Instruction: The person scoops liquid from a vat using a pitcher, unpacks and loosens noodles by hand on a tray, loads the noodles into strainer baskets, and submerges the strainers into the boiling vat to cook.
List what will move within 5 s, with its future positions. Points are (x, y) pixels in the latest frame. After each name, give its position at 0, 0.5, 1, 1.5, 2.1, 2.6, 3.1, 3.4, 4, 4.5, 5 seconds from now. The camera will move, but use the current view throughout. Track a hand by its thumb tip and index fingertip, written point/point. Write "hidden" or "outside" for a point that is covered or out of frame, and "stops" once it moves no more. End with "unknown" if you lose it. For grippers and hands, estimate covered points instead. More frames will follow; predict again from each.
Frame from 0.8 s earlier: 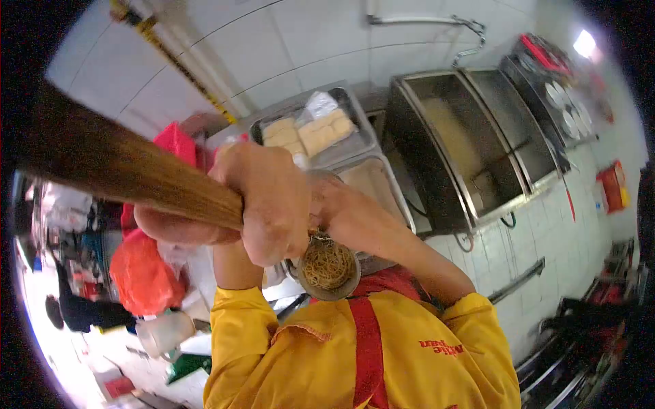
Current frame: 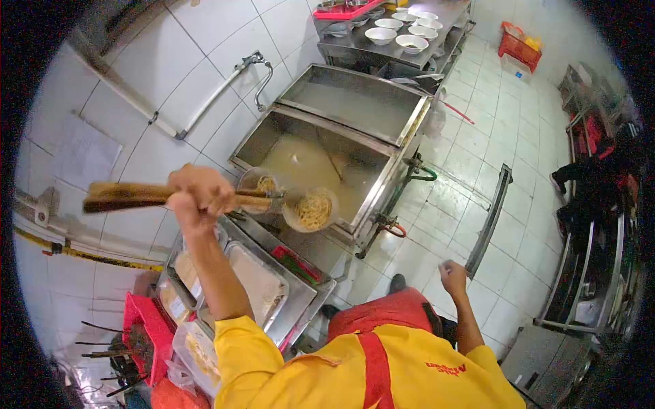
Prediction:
pair of wooden-handled noodle strainers: (268, 201) (330, 154) (337, 177) (333, 159) (344, 172) stops
metal tongs: hidden (428, 74) (428, 74) (423, 72) (416, 65) (347, 174) (354, 175) (350, 175) (355, 180) (349, 175) hidden
left hand: (161, 203)/(193, 208) (327, 134)/(316, 141) (339, 165)/(322, 172) (306, 167)/(307, 171) (309, 161)/(320, 176) (312, 151)/(321, 165) stops
right hand: (440, 266)/(444, 266) (470, 300)/(471, 302) (469, 178)/(469, 182) (434, 75)/(432, 67) (439, 60)/(434, 60) (357, 176)/(357, 176) (353, 167)/(352, 165) (356, 168)/(353, 166) (354, 170)/(352, 169) (351, 168)/(351, 166) (357, 174)/(353, 172)

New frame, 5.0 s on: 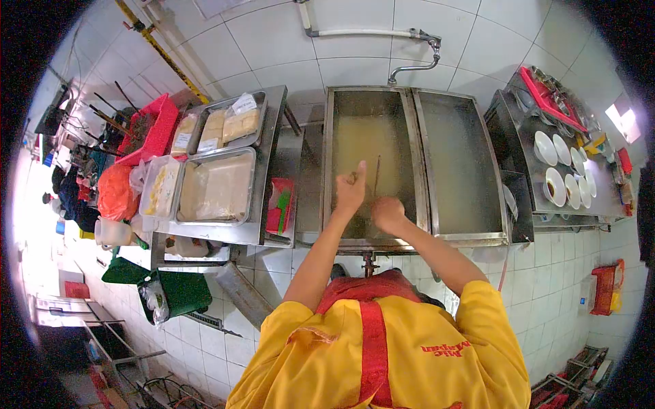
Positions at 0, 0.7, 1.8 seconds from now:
left hand: (364, 165)/(359, 188) (349, 165)/(345, 189) (345, 163)/(342, 181)
right hand: (379, 219)/(380, 214) (383, 208)/(385, 208) (395, 204)/(397, 204)

